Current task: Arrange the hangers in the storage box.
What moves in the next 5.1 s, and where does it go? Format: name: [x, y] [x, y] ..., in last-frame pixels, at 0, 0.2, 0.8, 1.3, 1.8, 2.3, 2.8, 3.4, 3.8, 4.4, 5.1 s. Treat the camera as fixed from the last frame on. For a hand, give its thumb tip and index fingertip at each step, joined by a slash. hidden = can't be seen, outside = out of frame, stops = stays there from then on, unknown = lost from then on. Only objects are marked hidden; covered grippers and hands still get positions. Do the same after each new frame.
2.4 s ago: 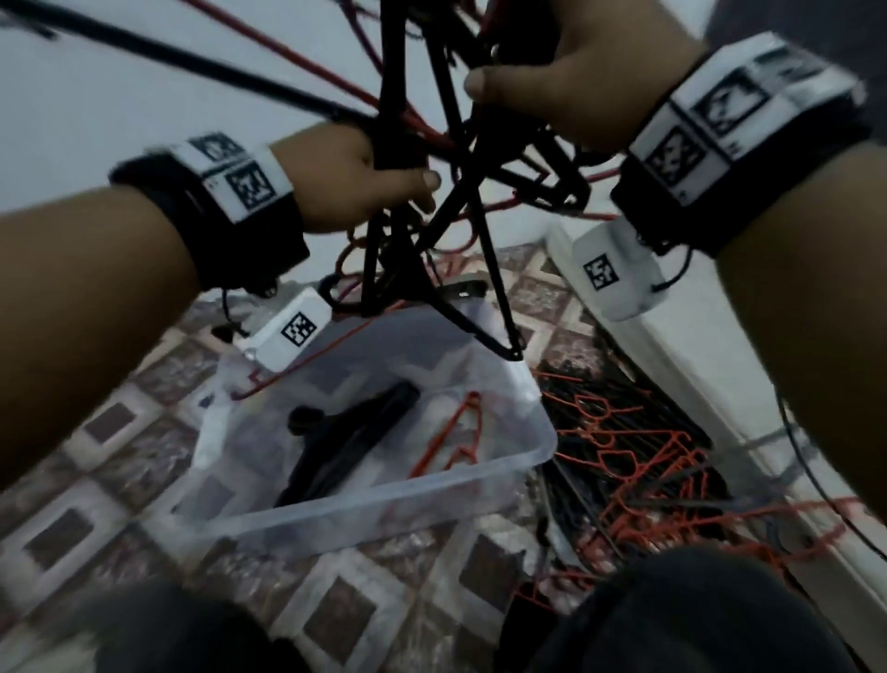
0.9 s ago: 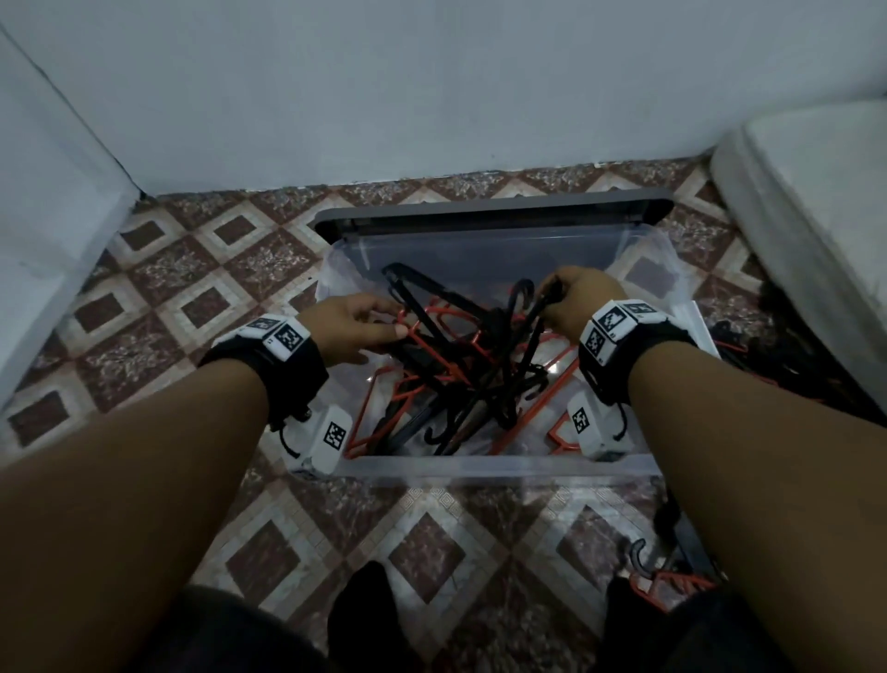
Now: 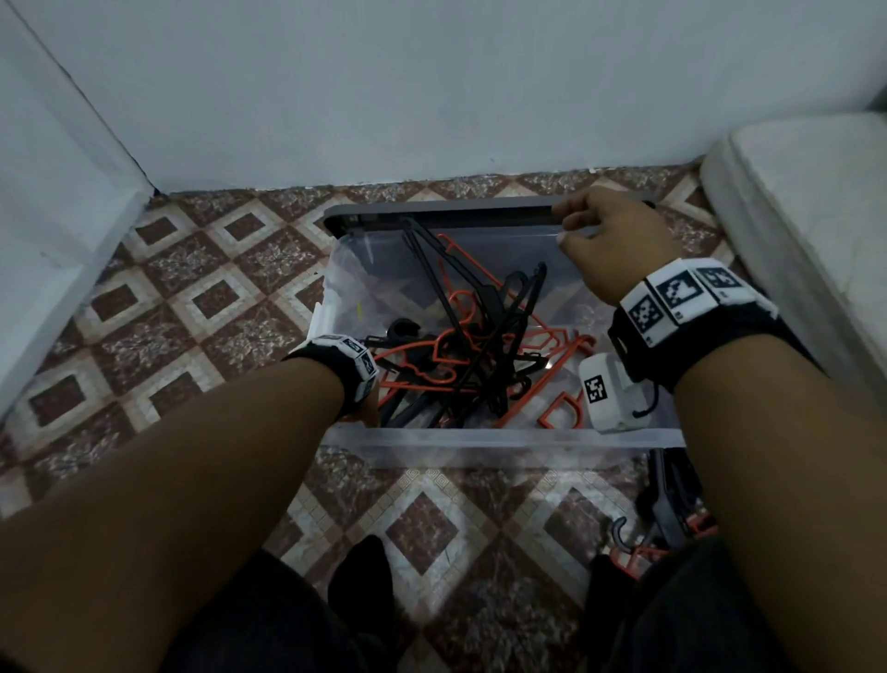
bunch of red hangers: [423, 368] [429, 368] [406, 271] [508, 249] [560, 288] [594, 283] [592, 277] [593, 296] [577, 314] [554, 338] [579, 313]
red plastic hanger: hidden hidden hidden [474, 364] [474, 364] [475, 351] [485, 323] [479, 320] [486, 347] [533, 339] hidden
left hand: [381, 428]/[350, 411] [358, 419]/[346, 403] [395, 153]/[374, 158] [430, 172]/[422, 182] [454, 334]/[439, 320] [459, 325]/[445, 328] [494, 267]/[491, 262] [485, 247]/[480, 244] [502, 231]/[501, 240] [541, 220]/[532, 216] [420, 333]/[404, 301]
right hand: [563, 232]/[558, 214] [561, 231]/[556, 215] [565, 234]/[562, 221] [611, 195]/[609, 195] [596, 214]/[588, 216] [625, 211]/[619, 212] [627, 211]/[620, 207] [614, 217]/[606, 216] [589, 227]/[581, 213] [561, 256]/[543, 231] [587, 240]/[575, 221]

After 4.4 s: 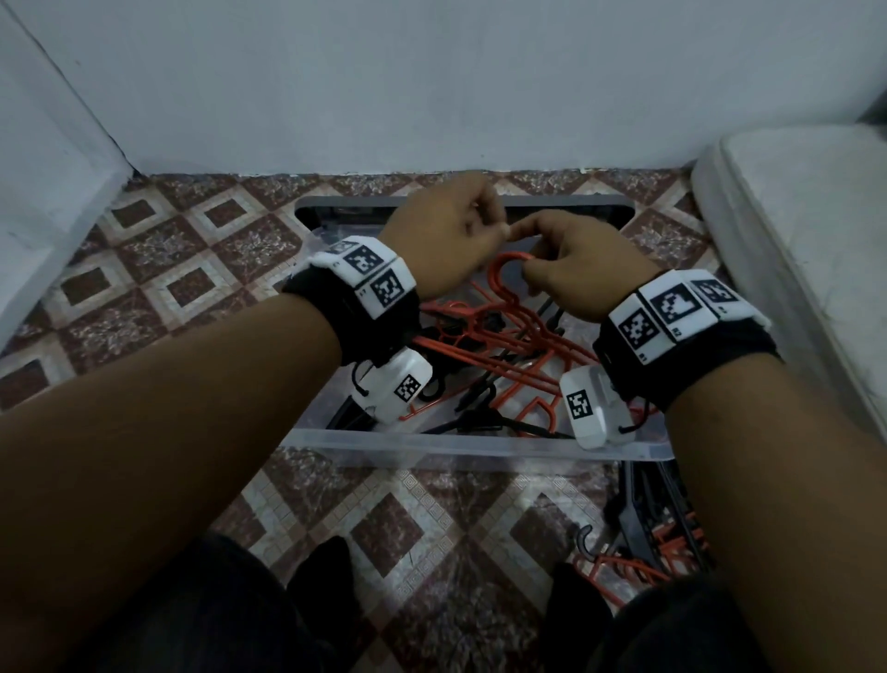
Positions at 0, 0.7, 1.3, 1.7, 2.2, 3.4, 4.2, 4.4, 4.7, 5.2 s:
bunch of red hangers: [513, 347] [542, 320] [553, 314] [567, 316] [584, 296] [558, 243] [563, 303] [534, 307] [528, 324] [570, 311]
red plastic hanger: [453, 288] [453, 288] [453, 288] [453, 288] [490, 304] [550, 258] [409, 334] [485, 329] [511, 327] hidden
left hand: [501, 223]/[493, 219] [388, 332]/[374, 298] [434, 356]/[411, 371] [410, 301]/[391, 293] [454, 278]/[440, 298] [460, 317]/[450, 319] [436, 193]/[449, 202] [482, 225]/[497, 224] [527, 248]/[539, 230] [447, 342]/[429, 337]
right hand: [522, 262]/[506, 235] [552, 246]/[542, 225] [565, 240]/[558, 217] [580, 243]/[570, 220] [607, 225]/[597, 217] [596, 156]/[578, 163] [588, 219]/[575, 205] [531, 235]/[522, 215] [526, 253]/[519, 228] [571, 227]/[555, 214]

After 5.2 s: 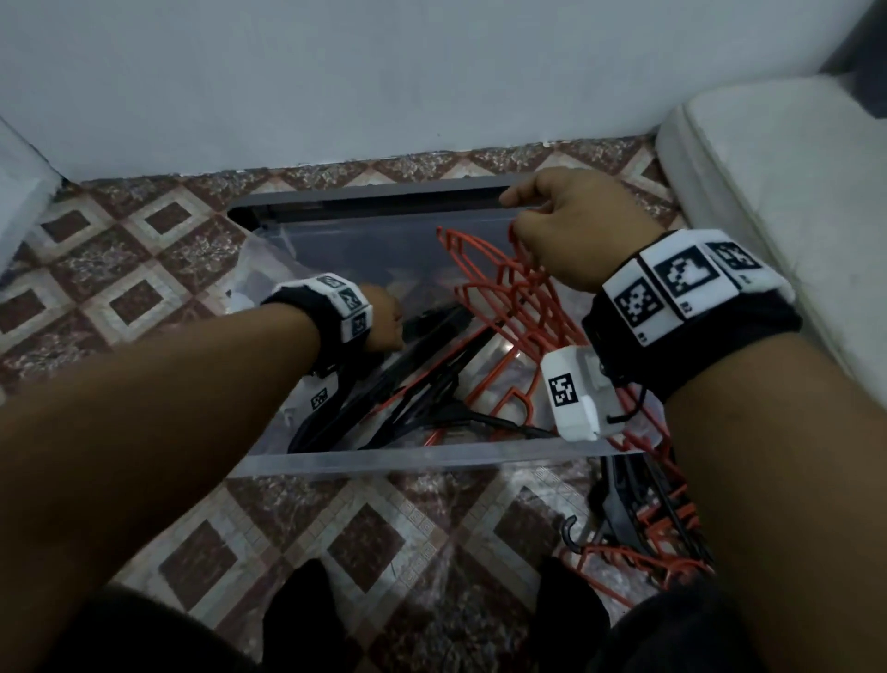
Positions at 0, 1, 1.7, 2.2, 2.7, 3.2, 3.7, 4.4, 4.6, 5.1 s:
bunch of red hangers: [527, 305] [553, 289] [568, 276] [563, 273] [564, 274] [557, 283] [562, 287] [495, 321] [487, 321] [533, 305]
red plastic hanger: [409, 389] [409, 389] [431, 335] [379, 319] [383, 299] [367, 283] [342, 315] [470, 330] hidden hidden
left hand: [404, 345]/[386, 341] [397, 344]/[373, 340] [427, 295]/[407, 314] [380, 251]/[357, 287] [366, 220]/[360, 261] [347, 188]/[350, 191] [349, 226]/[364, 222] [469, 320]/[459, 245] [430, 314]/[429, 294] [428, 310]/[399, 244]
right hand: [518, 211]/[501, 197] [570, 197]/[549, 189] [583, 193]/[560, 182] [593, 184]/[571, 171] [587, 196]/[564, 189] [586, 208]/[563, 193] [576, 212]/[550, 200] [481, 252]/[456, 221] [487, 235]/[456, 211] [532, 236]/[522, 209]

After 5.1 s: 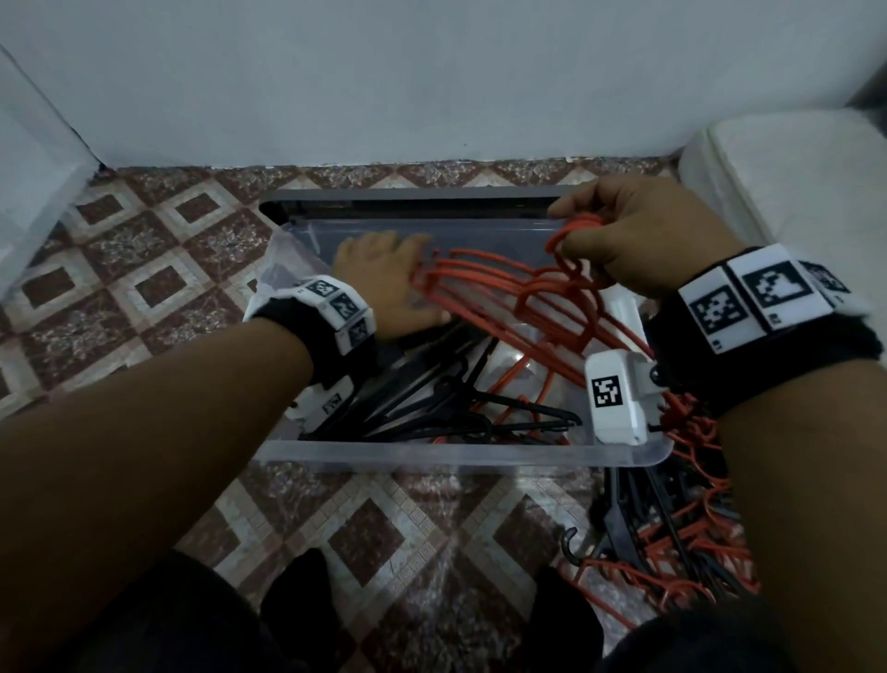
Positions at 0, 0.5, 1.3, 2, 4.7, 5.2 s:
bunch of red hangers: [552, 312] [588, 286] [622, 267] [586, 274] hidden [512, 401]
black plastic hanger: hidden [492, 422] [442, 357] [434, 311] stops
left hand: [448, 311]/[423, 246] [480, 427]/[489, 407] [458, 357]/[461, 354] [394, 290]/[372, 297] unknown
right hand: [555, 246]/[547, 220] [616, 225]/[605, 204] [653, 191]/[652, 166] [597, 208]/[585, 194] unknown

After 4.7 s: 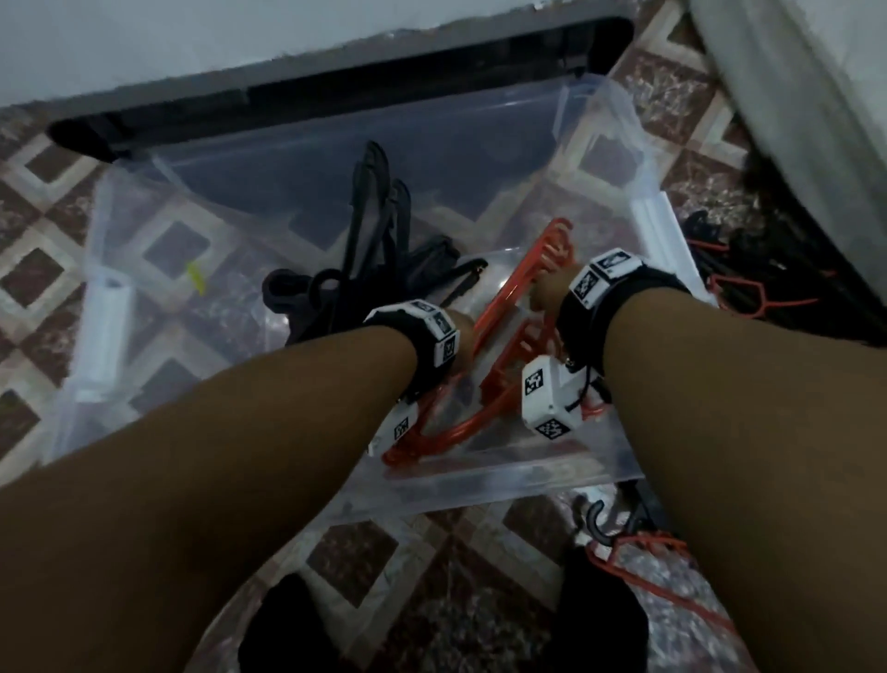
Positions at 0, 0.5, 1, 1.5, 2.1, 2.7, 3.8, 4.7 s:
black plastic hanger: [363, 250] [363, 250] [363, 250] [384, 294] outside [450, 128] outside [444, 242]
black plastic hanger: [398, 257] [398, 257] [398, 257] [398, 257] [398, 257] [390, 327] [318, 179] [457, 245]

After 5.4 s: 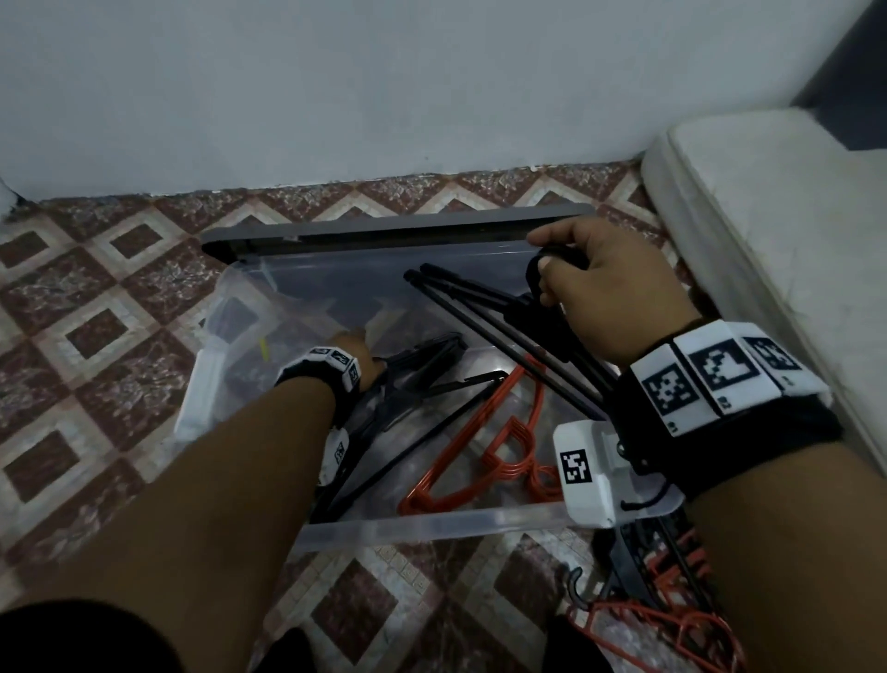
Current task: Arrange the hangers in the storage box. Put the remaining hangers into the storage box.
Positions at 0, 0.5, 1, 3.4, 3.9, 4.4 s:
black plastic hanger: [534, 326] [544, 327] [541, 370] [370, 392] [370, 391] [382, 387]
black plastic hanger: [402, 423] [398, 380] [449, 404] hidden hidden hidden
left hand: [385, 363]/[357, 331] [410, 323]/[405, 328] [433, 247]/[424, 270] unknown
right hand: [547, 253]/[530, 234] [562, 246]/[547, 227] [538, 262]/[520, 251] [400, 369]/[407, 372] [404, 370]/[409, 373] [674, 224]/[671, 247]

